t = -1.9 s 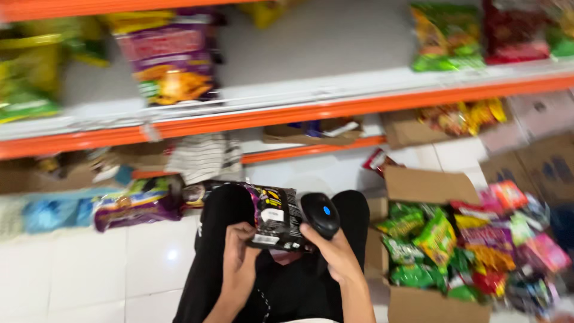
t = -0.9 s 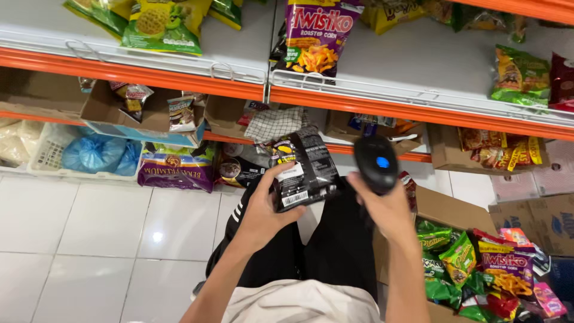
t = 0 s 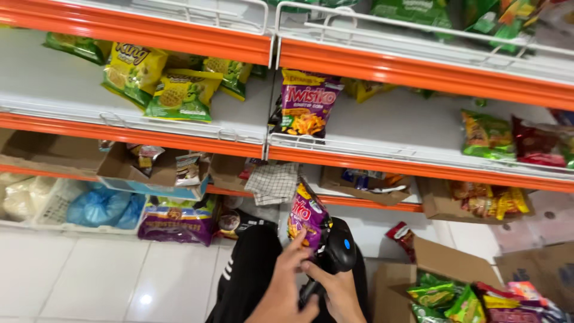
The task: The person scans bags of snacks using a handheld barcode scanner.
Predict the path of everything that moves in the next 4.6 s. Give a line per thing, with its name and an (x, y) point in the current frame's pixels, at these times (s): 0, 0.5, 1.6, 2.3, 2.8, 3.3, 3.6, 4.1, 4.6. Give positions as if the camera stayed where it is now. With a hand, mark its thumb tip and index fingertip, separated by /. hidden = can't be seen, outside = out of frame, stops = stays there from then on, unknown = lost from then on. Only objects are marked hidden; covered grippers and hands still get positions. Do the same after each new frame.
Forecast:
black handheld barcode scanner: (337, 249) (341, 195) (322, 108) (315, 125) (367, 196) (444, 254) (462, 274) outside outside
purple Twistko snack bag: (308, 215) (290, 165) (298, 95) (299, 105) (307, 112) stops
left hand: (318, 293)/(308, 245) (295, 184)/(274, 152) (300, 110)/(278, 82) (289, 124)/(273, 95) (341, 214)/(348, 195) (359, 253)/(360, 250) (374, 245)/(372, 245) (406, 246)/(409, 242) (400, 245)/(399, 243)
right hand: (309, 265)/(323, 234) (316, 208)/(321, 195) (305, 127)/(310, 129) (301, 143)/(310, 134) (355, 196)/(351, 186) (428, 241)/(430, 241) (449, 258)/(450, 260) (480, 297)/(482, 302) (463, 291)/(468, 298)

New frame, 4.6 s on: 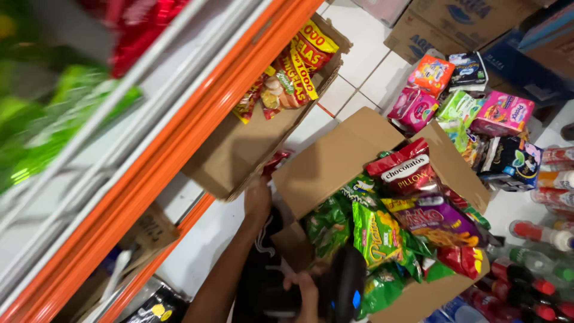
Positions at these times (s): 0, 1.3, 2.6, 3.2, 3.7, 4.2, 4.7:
black handheld barcode scanner: (345, 283) outside outside outside outside outside (337, 258)
red Chocolatos Pillow snack bag: (275, 164) outside outside outside outside outside outside
left hand: (266, 187)/(265, 182) outside outside outside outside outside outside
right hand: (303, 261)/(316, 255) outside outside outside outside outside (309, 266)/(313, 250)

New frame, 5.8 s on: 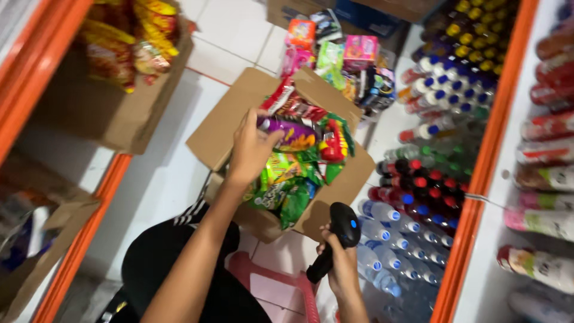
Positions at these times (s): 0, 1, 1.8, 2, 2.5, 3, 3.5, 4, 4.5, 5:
black handheld barcode scanner: (343, 226) outside outside outside outside outside outside outside outside outside
purple Twistko snack bag: (291, 134) outside outside outside outside outside outside outside outside outside
left hand: (281, 135)/(267, 115) outside outside outside outside outside outside outside outside outside
right hand: (326, 233)/(328, 226) outside outside outside outside outside outside outside outside outside

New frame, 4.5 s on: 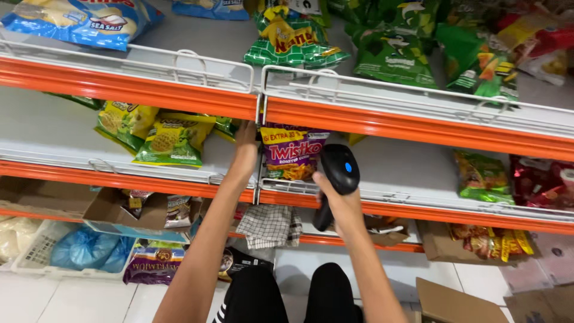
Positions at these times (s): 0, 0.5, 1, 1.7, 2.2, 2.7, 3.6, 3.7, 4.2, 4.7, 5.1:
black handheld barcode scanner: (339, 170) (342, 162) (327, 158) (331, 169) (341, 164) (334, 159) (330, 157) (330, 156) (356, 248) outside outside
purple Twistko snack bag: (292, 154) (293, 147) (288, 149) (295, 152) (306, 153) (301, 149) (296, 147) (297, 147) (299, 152) stops
left hand: (248, 124)/(246, 119) (255, 114)/(252, 102) (267, 121)/(276, 118) (285, 148)/(279, 145) (300, 148)/(278, 134) (288, 140)/(283, 134) (274, 118)/(282, 114) (274, 117)/(283, 113) (333, 247)/(340, 224) outside outside
right hand: (316, 177)/(321, 171) (321, 161)/(324, 161) (310, 157)/(309, 159) (312, 167)/(313, 163) (324, 156)/(323, 155) (313, 155)/(311, 155) (308, 152)/(311, 158) (307, 151)/(311, 157) (334, 249)/(351, 233) outside outside

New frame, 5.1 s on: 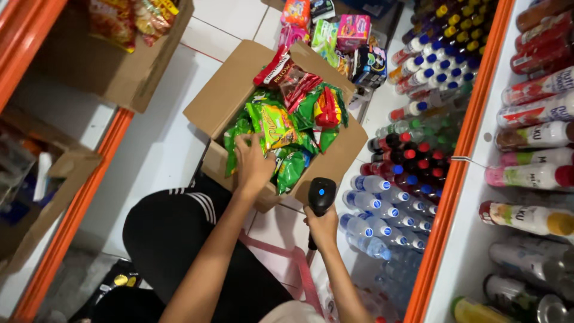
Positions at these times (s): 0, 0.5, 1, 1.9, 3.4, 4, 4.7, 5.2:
black handheld barcode scanner: (321, 196) (311, 176) (322, 163) (199, 296) (172, 254) outside (217, 113) outside
red Chocolatos Pillow snack bag: (287, 78) (292, 58) (267, 81) (105, 214) outside outside (107, 172) hidden
left hand: (269, 153)/(261, 133) (308, 84)/(294, 38) (262, 99)/(247, 46) (102, 231)/(105, 202) (46, 259)/(30, 229) (69, 254)/(28, 226) (117, 189)/(62, 112) outside
right hand: (305, 205)/(314, 200) (293, 182)/(299, 181) (302, 174)/(300, 174) (197, 299)/(187, 310) (138, 283)/(154, 270) outside (189, 134)/(180, 112) outside

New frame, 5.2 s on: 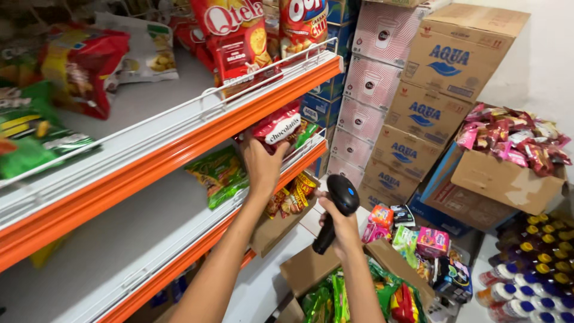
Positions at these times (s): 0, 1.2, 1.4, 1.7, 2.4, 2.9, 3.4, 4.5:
black handheld barcode scanner: (342, 197) outside outside outside outside outside outside (297, 256)
red Chocolatos Pillow snack bag: (276, 127) hidden hidden hidden hidden hidden (278, 139) (278, 139)
light green Piattos snack bag: (341, 299) (341, 299) (357, 313) (364, 315) outside outside outside (227, 164)
left hand: (290, 143)/(253, 123) (328, 309)/(327, 299) outside outside outside outside outside/(222, 315) (230, 177)/(207, 166)
right hand: (322, 200)/(322, 194) outside outside outside outside outside outside (281, 264)/(282, 259)

